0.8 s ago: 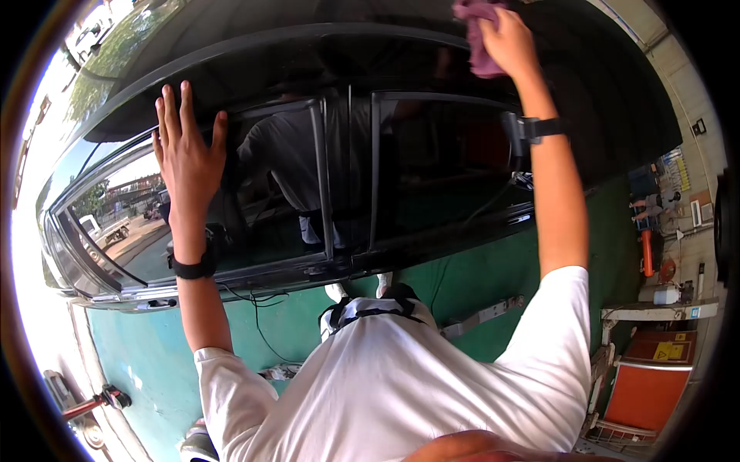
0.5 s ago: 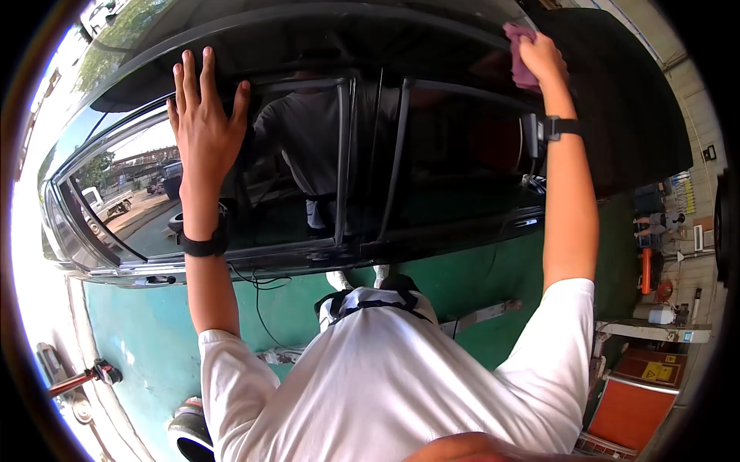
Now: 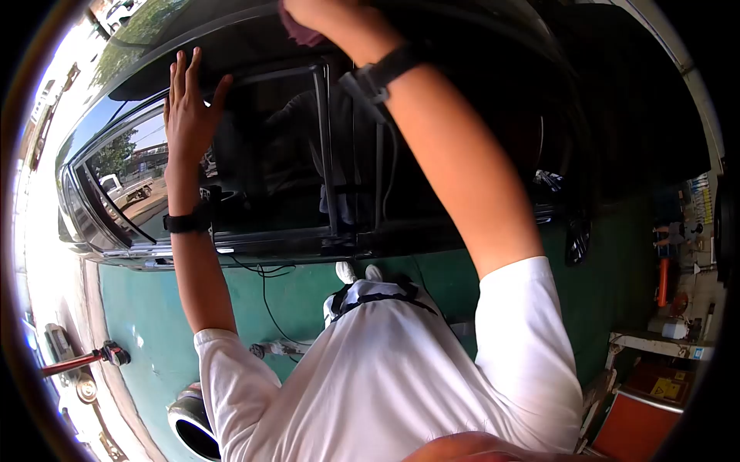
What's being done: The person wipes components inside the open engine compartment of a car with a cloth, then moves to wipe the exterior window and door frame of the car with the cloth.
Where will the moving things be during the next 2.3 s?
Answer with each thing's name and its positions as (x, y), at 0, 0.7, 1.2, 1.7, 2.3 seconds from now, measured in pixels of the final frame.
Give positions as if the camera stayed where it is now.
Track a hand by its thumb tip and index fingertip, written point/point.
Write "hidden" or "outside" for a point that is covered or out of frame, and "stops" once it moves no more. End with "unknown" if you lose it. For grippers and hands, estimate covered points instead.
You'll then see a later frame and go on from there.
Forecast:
purple cloth: (301, 25) (550, 56) (383, 4) (133, 101) (379, 2)
left hand: (227, 77)/(197, 48) (203, 98)/(191, 78) (118, 144)/(100, 124) (114, 138)/(92, 121) (117, 143)/(92, 124)
right hand: outside (546, 38)/(557, 47) outside (108, 81)/(125, 64) outside

